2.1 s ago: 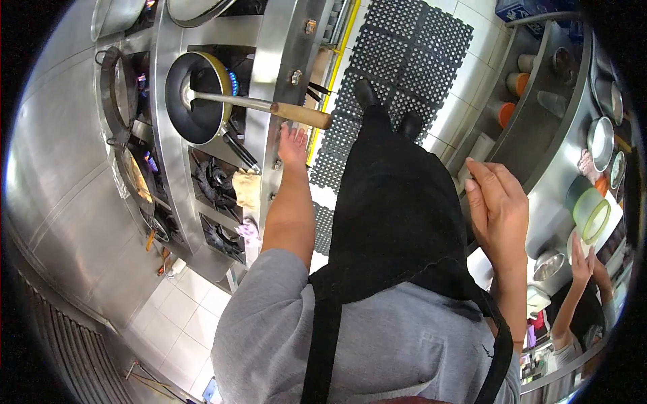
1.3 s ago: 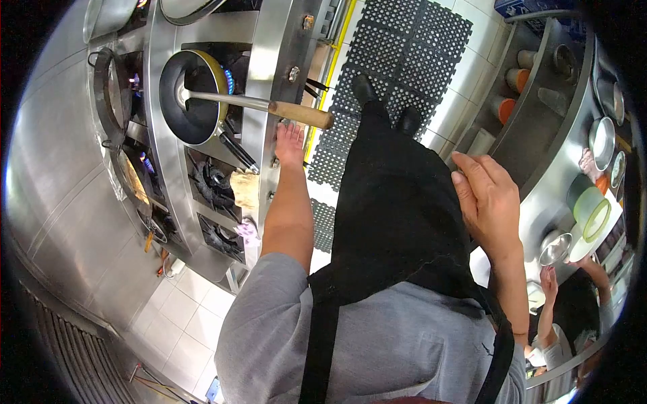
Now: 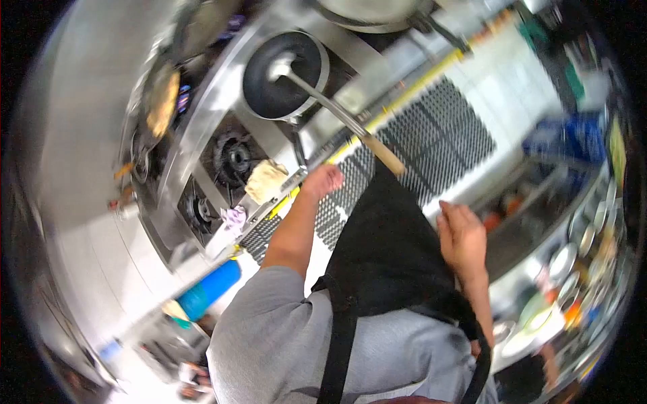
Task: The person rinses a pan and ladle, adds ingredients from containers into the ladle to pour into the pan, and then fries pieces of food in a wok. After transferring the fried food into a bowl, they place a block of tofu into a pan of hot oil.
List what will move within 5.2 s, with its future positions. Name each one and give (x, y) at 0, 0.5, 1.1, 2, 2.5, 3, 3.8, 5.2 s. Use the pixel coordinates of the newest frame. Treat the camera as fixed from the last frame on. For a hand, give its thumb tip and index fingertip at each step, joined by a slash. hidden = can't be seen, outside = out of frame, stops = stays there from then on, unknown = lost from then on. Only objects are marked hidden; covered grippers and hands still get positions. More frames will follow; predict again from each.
steel ladle with wooden handle: (330, 105) (344, 105) (343, 83) (354, 76) (389, 37) (570, 134) hidden hidden
black frying pan with yellow outside: (285, 76) (289, 89) (280, 88) (266, 103) outside hidden hidden hidden
left hand: (333, 164)/(337, 171) (302, 162)/(319, 176) (306, 151)/(325, 164) (313, 156)/(332, 174) (515, 118)/(551, 100) unknown
right hand: (442, 218)/(444, 204) (373, 176)/(379, 142) (401, 157)/(411, 154) (398, 163)/(408, 159) (524, 155)/(515, 171) unknown

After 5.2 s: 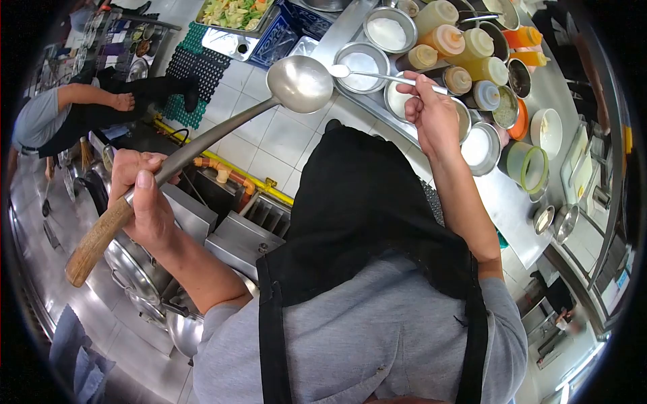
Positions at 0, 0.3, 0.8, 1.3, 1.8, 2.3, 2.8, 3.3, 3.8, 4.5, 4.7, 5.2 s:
steel ladle with wooden handle: (198, 144) (190, 164) (199, 167) (239, 137) (268, 128) (279, 127) (292, 133) (337, 105) (370, 102) (376, 111) (380, 114) (387, 119)
small metal spoon: (382, 77) (354, 84) (384, 79) (441, 105) (447, 113) (444, 113) (468, 118) (491, 140) (489, 145) (482, 146) stops
left hand: (145, 178)/(156, 164) (141, 198)/(154, 179) (140, 205)/(154, 186) (151, 183)/(166, 163) (168, 169)/(183, 148) (178, 164)/(195, 146) (215, 160)/(225, 144) (235, 127)/(252, 110) (293, 107)/(289, 98) (298, 121)/(307, 107) (306, 129)/(314, 109) (322, 134)/(321, 116)
right hand: (422, 76)/(405, 76) (392, 81)/(374, 84) (428, 80)/(408, 77) (459, 111)/(447, 112) (466, 115)/(452, 112) (468, 117)/(454, 115) (476, 134)/(468, 125) (500, 149)/(491, 144) (500, 152)/(488, 145) (495, 156)/(484, 149) stops

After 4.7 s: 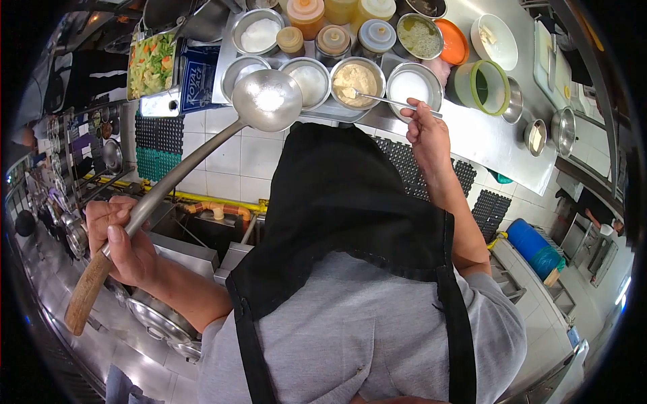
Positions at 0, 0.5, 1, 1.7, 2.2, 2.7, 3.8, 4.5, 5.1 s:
steel ladle with wooden handle: (179, 172) (180, 173) (184, 175) (165, 188) (243, 102) (459, 265) (398, 308) (409, 307) (414, 304)
small metal spoon: (389, 102) (389, 103) (391, 100) (360, 113) (318, 90) hidden hidden hidden hidden
left hand: (114, 232)/(123, 212) (115, 234)/(125, 215) (123, 238)/(131, 217) (116, 298)/(120, 274) (114, 302)/(131, 191) (478, 303)/(498, 305) (481, 185)/(478, 181) (501, 198)/(501, 196) (500, 196)/(499, 193)
right hand: (422, 104)/(408, 101) (422, 105)/(408, 103) (425, 103)/(410, 100) (388, 129)/(382, 118) (342, 196)/(343, 168) (489, 305)/(493, 296) (431, 321)/(427, 316) (443, 318)/(442, 313) (445, 317)/(449, 314)

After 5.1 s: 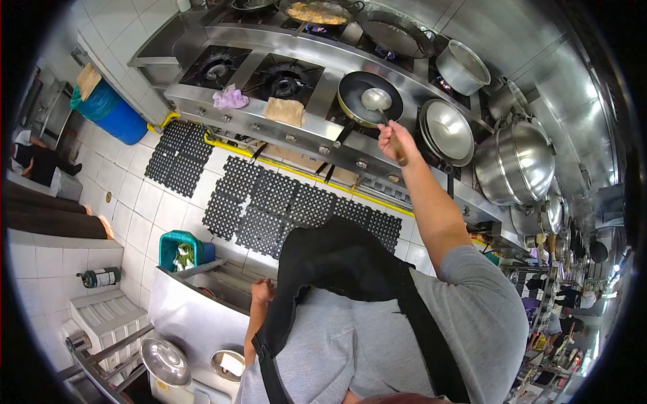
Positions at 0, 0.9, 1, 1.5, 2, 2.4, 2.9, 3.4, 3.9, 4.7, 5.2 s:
steel ladle with wooden handle: (386, 122) (392, 127) (389, 128) (391, 125) (388, 139) (428, 141) (451, 153) (467, 158) (467, 158) hidden hidden
translucent plastic container of seaweed: hidden hidden hidden hidden hidden hidden hidden hidden (322, 295) (344, 313) (323, 278)
round orange lid: hidden hidden hidden hidden hidden hidden hidden hidden (317, 295) (337, 316) (320, 275)
left hand: (268, 277)/(270, 279) (267, 274)/(268, 277) (267, 275)/(268, 278) (270, 276)/(273, 279) (273, 264)/(274, 266) (254, 250)/(258, 255) (233, 263)/(238, 267) (296, 278)/(291, 280) (328, 278)/(335, 281) (339, 313)/(339, 308) (323, 282)/(324, 283)
right hand: (389, 121)/(382, 125) (390, 134)/(389, 143) (388, 131)/(384, 137) (391, 129)/(389, 137) (389, 150)/(394, 155) (433, 143)/(428, 145) (456, 149)/(448, 152) (471, 162)/(478, 151) (357, 250)/(351, 240) (351, 249)/(345, 243) (352, 252)/(346, 244)

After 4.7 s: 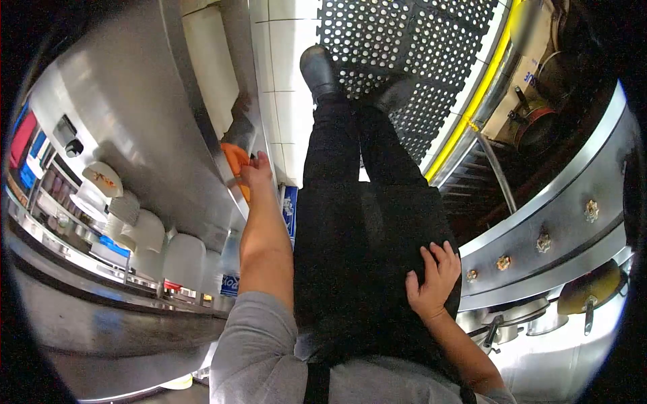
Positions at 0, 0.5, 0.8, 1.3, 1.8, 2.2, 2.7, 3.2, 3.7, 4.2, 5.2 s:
translucent plastic container of seaweed: (246, 174) (317, 198) outside outside hidden hidden hidden hidden hidden hidden hidden
round orange lid: (235, 164) (322, 183) (440, 395) outside hidden hidden hidden hidden hidden hidden hidden
left hand: (241, 164)/(250, 159) (303, 197)/(299, 186) outside/(415, 387) unknown
right hand: (413, 272)/(426, 249) (417, 320)/(433, 297) (468, 403)/(500, 387) unknown

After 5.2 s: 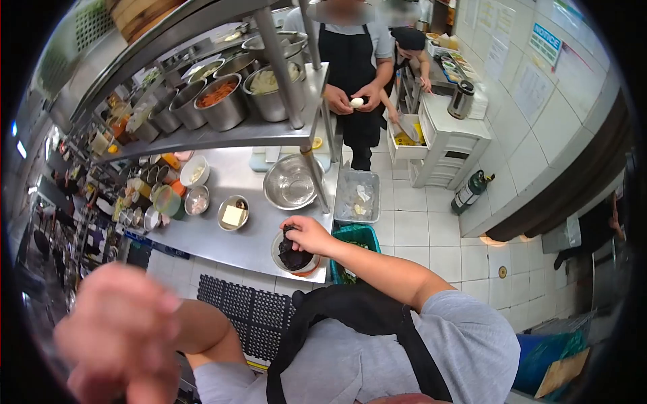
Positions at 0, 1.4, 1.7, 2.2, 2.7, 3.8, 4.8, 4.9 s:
dark piece of dried seaweed: (290, 234) (366, 256) (366, 259) (366, 263) (363, 255) (204, 329) hidden hidden
dark piece of dried seaweed: hidden (300, 235) (290, 233) (272, 235) (322, 261) (195, 323) hidden hidden
left hand: outside/(150, 367) (302, 237)/(300, 233) (290, 235)/(288, 235) (271, 236)/(271, 228) (322, 262)/(325, 253) (195, 329)/(195, 320) (188, 329)/(185, 330) (207, 297)/(202, 294)
right hand: (289, 235)/(282, 226) (368, 253)/(364, 252) (368, 255)/(364, 253) (368, 257)/(365, 258) (364, 256)/(358, 250) (295, 327)/(296, 319) (232, 338)/(230, 332) (238, 315)/(235, 310)

